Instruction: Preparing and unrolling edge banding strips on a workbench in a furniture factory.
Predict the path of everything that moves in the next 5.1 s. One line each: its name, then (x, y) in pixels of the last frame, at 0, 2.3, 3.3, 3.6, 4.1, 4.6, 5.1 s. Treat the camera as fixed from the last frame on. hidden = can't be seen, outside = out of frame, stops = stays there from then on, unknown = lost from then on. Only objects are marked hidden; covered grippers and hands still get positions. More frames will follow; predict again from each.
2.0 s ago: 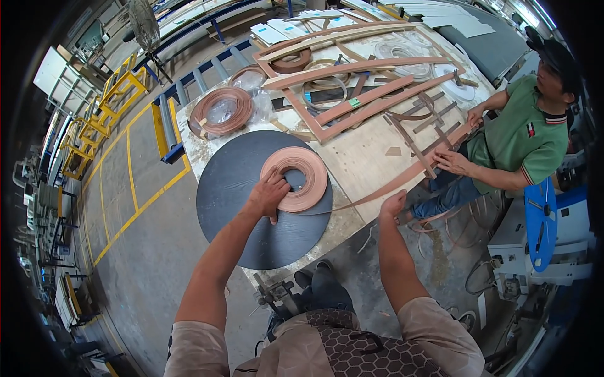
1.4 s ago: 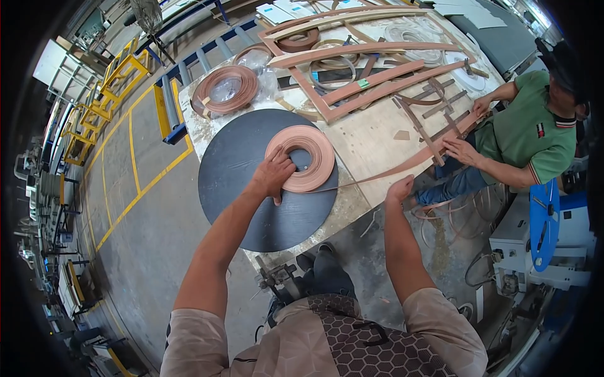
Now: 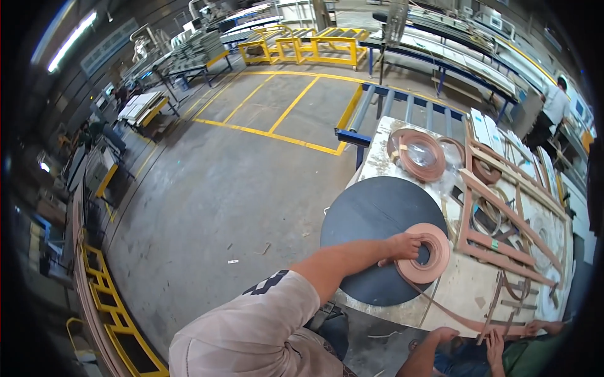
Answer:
pinkish-brown edge banding roll: (422, 253) (433, 256) (424, 268) (418, 270) (421, 269) (419, 268) (423, 252)

